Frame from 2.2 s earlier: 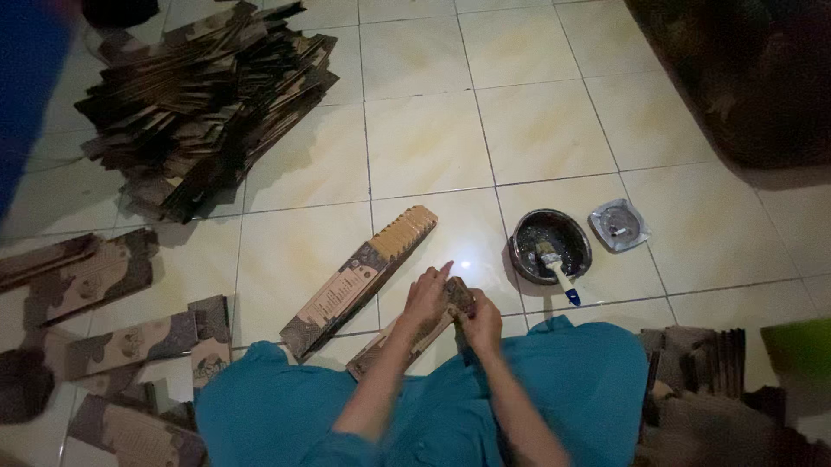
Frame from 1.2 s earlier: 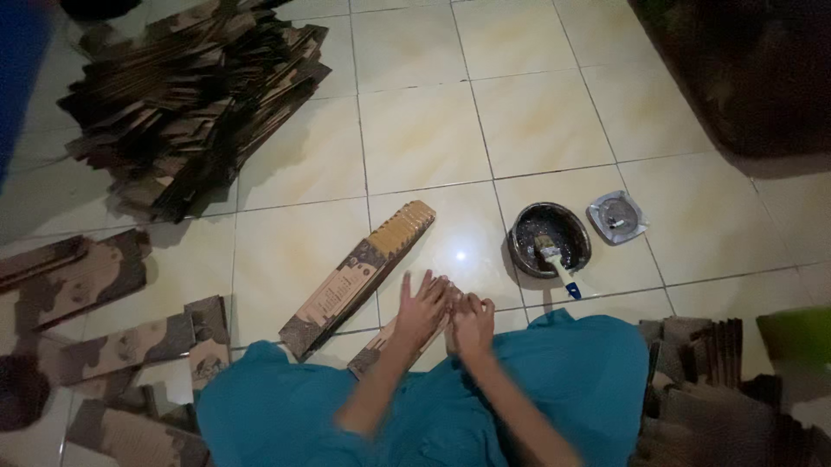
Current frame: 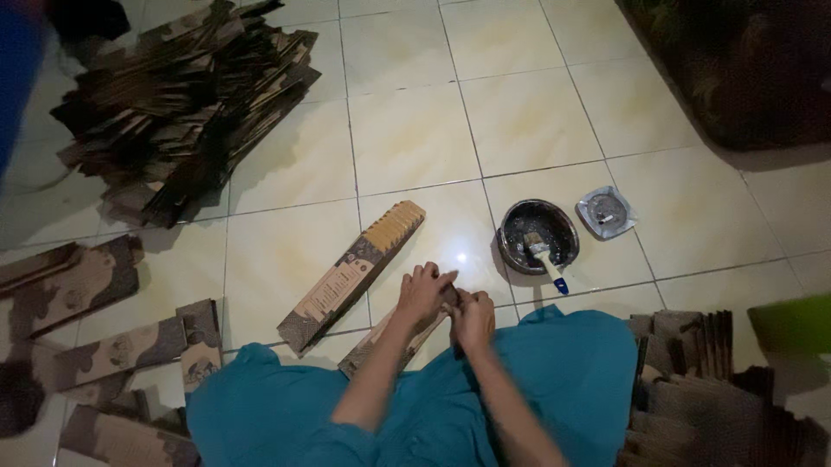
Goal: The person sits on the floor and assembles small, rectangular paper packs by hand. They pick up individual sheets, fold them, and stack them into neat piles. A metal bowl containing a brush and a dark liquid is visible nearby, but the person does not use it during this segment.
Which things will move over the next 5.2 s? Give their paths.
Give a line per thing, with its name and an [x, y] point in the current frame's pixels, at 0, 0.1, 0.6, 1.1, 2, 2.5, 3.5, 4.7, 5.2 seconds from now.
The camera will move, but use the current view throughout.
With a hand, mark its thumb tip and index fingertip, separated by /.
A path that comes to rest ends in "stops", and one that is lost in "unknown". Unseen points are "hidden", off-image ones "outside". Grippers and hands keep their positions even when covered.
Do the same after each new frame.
brown printed paper pack: [334, 291] [334, 291] [334, 291] [336, 290] [400, 337] [400, 336] [408, 336] hidden hidden
brown printed paper pack: hidden hidden hidden hidden [343, 285] [343, 285] [335, 280] [408, 326] [404, 338]
left hand: [439, 297]/[453, 273] [441, 301]/[450, 281] [439, 308]/[443, 293] [362, 294]/[340, 248] [432, 296]/[445, 281] [436, 308]/[441, 288] [362, 292]/[324, 242] [434, 307]/[437, 263] [435, 307]/[445, 284]
right hand: [452, 307]/[459, 289] [458, 305]/[458, 292] [453, 315]/[454, 303] [471, 297]/[473, 283] [450, 310]/[455, 298] [453, 311]/[451, 296] [465, 297]/[465, 286] [453, 304]/[460, 293] [455, 306]/[454, 294]

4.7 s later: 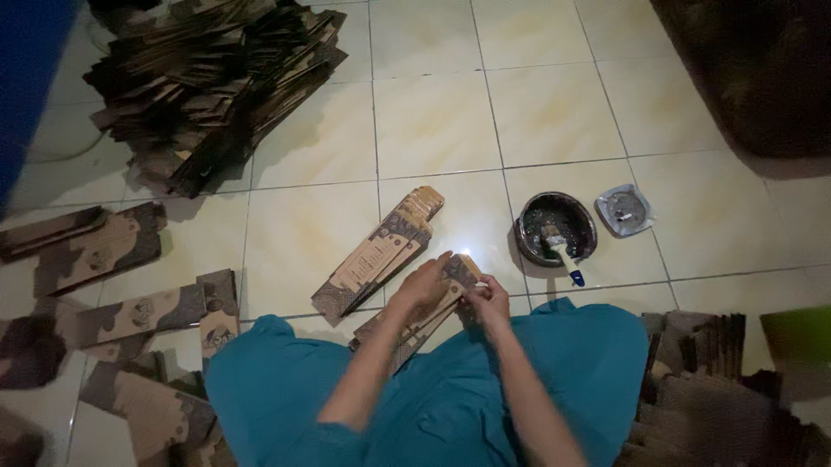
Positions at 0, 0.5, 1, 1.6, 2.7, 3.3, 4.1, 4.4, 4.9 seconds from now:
brown printed paper pack: [367, 265] [367, 265] [367, 265] [367, 265] [409, 321] [412, 319] [419, 319] hidden hidden
brown printed paper pack: hidden hidden hidden hidden [377, 265] [377, 265] [390, 263] [416, 315] [413, 322]
left hand: [446, 292]/[451, 249] [447, 291]/[459, 269] [448, 293]/[453, 271] [446, 285]/[453, 277] [448, 287]/[461, 268] [448, 297]/[457, 277] [414, 282]/[405, 225] [459, 277]/[466, 244] [445, 293]/[454, 275]
right hand: [464, 290]/[472, 280] [466, 292]/[466, 280] [466, 295]/[466, 282] [462, 294]/[464, 282] [460, 299]/[467, 278] [463, 303]/[465, 284] [480, 281]/[481, 269] [459, 294]/[470, 286] [465, 290]/[473, 297]

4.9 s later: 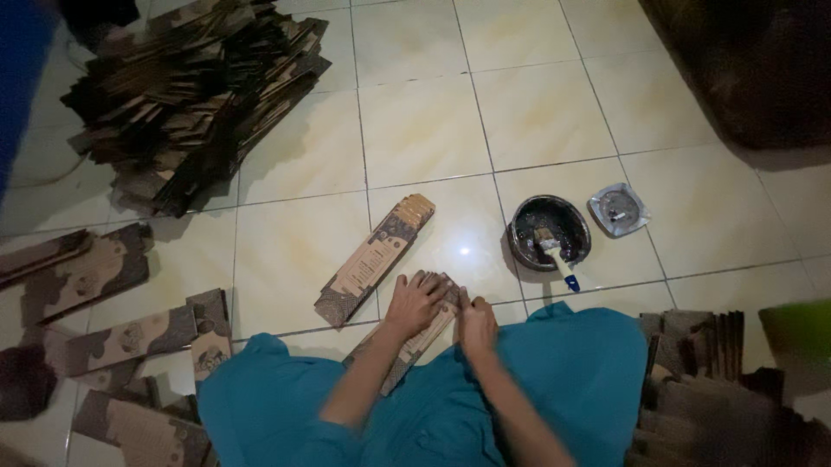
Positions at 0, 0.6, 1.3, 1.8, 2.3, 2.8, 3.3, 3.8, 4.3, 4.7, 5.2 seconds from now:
stack of folded paper packs: [399, 337] [399, 337] [398, 309] [408, 323] [404, 364] stops
brown printed paper pack: [366, 267] [366, 267] [366, 267] [366, 267] [366, 267] [368, 266] [413, 319] [414, 319] [417, 319] [416, 321] [404, 339]
brown printed paper pack: hidden hidden hidden hidden hidden hidden [368, 263] [368, 263] [368, 263] [368, 263] [414, 296]
left hand: [440, 301]/[448, 283] [437, 307]/[448, 292] [415, 299]/[427, 267] [423, 317]/[425, 300] [429, 365]/[447, 347] [399, 273]/[381, 231] [432, 297]/[433, 263] [443, 301]/[451, 272] [448, 300]/[451, 275] [414, 275]/[415, 250] [423, 292]/[428, 256]
right hand: [461, 297]/[469, 304] [458, 310]/[457, 298] [455, 328]/[459, 319] [456, 369]/[461, 365] [449, 373]/[449, 364] [455, 312]/[454, 305] [452, 297]/[464, 276] [460, 294]/[460, 284] [457, 298]/[463, 288] [457, 298]/[459, 284] [460, 282]/[458, 273]

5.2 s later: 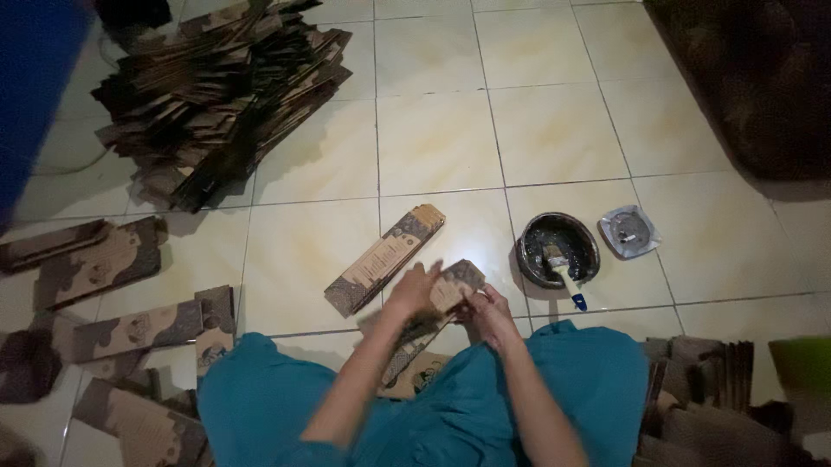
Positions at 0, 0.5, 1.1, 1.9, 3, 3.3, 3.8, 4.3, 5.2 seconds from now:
brown printed paper pack: [423, 305] [416, 325] [417, 327] [422, 332] hidden hidden hidden hidden hidden
brown printed paper pack: [382, 262] [382, 262] [382, 262] [407, 267] [415, 321] [414, 321] [421, 313] [421, 313] hidden
brown printed paper pack: hidden hidden hidden hidden [378, 261] [378, 261] [379, 259] [372, 254] [418, 315]
left hand: [432, 302]/[438, 266] [454, 295]/[464, 273] [453, 306]/[461, 282] [425, 286]/[422, 234] [446, 296]/[463, 280] [454, 298]/[463, 282] [393, 263]/[385, 224] [386, 267]/[369, 217] [452, 293]/[468, 272]
right hand: [469, 294]/[467, 285] [463, 309]/[469, 291] [469, 304]/[470, 292] [479, 292]/[483, 279] [470, 308]/[476, 292] [470, 306]/[471, 290] [489, 293]/[487, 277] [479, 291]/[479, 280] [469, 301]/[471, 290]

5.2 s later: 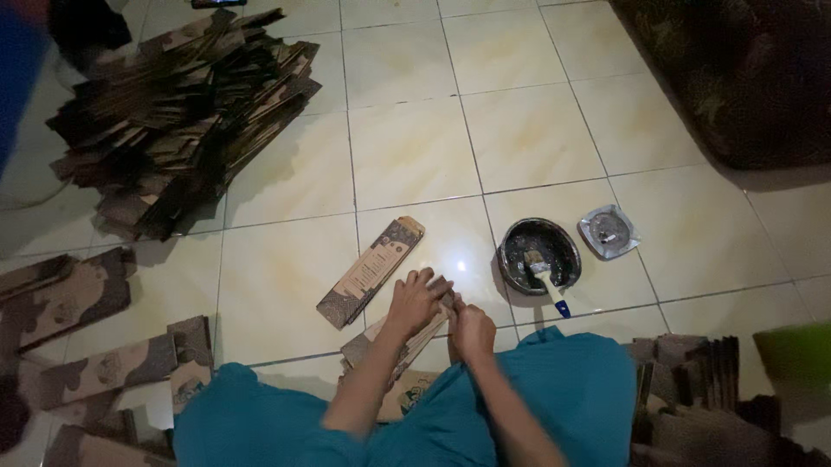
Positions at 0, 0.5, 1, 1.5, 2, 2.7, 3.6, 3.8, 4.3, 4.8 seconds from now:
brown printed paper pack: [370, 272] [370, 272] [362, 269] [415, 317] [404, 331] [413, 331] hidden hidden hidden hidden
brown printed paper pack: hidden hidden hidden [371, 269] [371, 269] [371, 269] [403, 324] stops
left hand: [435, 305]/[450, 283] [438, 311]/[444, 290] [377, 282]/[345, 238] [445, 301]/[449, 269] [437, 300]/[451, 287] [404, 268]/[404, 267] [447, 298]/[455, 266] [437, 297]/[447, 288] [430, 304]/[444, 288] [426, 311]/[437, 291]

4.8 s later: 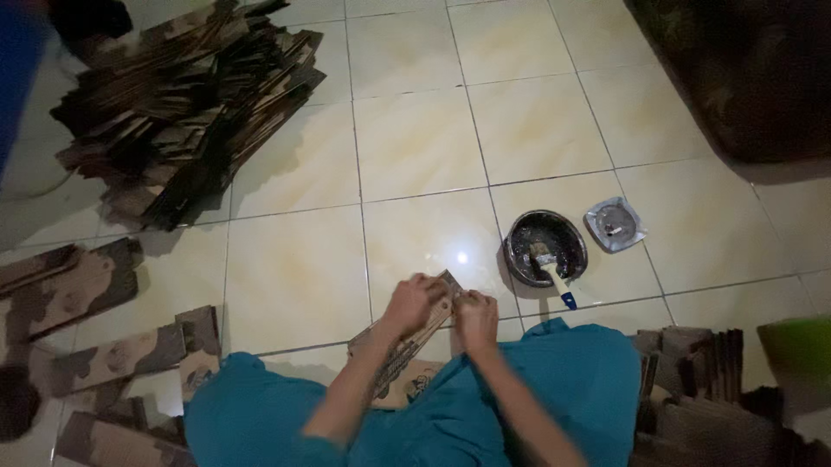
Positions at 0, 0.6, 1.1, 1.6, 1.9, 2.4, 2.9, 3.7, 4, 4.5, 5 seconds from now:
stack of folded paper packs: [408, 383] [408, 383] [395, 376] [395, 379] [391, 388] [386, 385] [372, 380] stops
stack of folded paper packs: [406, 337] [398, 298] [382, 317] [382, 323] [383, 344] [380, 373] [369, 384] stops
small bunch of brown paper packs: [125, 444] [125, 444] [125, 444] [125, 444] [125, 444] [125, 444] [125, 444] [125, 452] [138, 447] outside outside
left hand: [432, 303]/[443, 284] [408, 301]/[423, 276] [435, 368]/[429, 354] [436, 378]/[426, 370] [431, 380]/[429, 376] [437, 367]/[425, 336] [382, 351]/[373, 330] outside outside outside outside
right hand: [461, 310]/[457, 304] [489, 295]/[492, 285] [423, 312]/[415, 289] [426, 327]/[420, 311] [422, 339]/[421, 317] [426, 335]/[422, 325] [415, 328]/[416, 316] outside/[139, 447] outside/[147, 435] outside outside

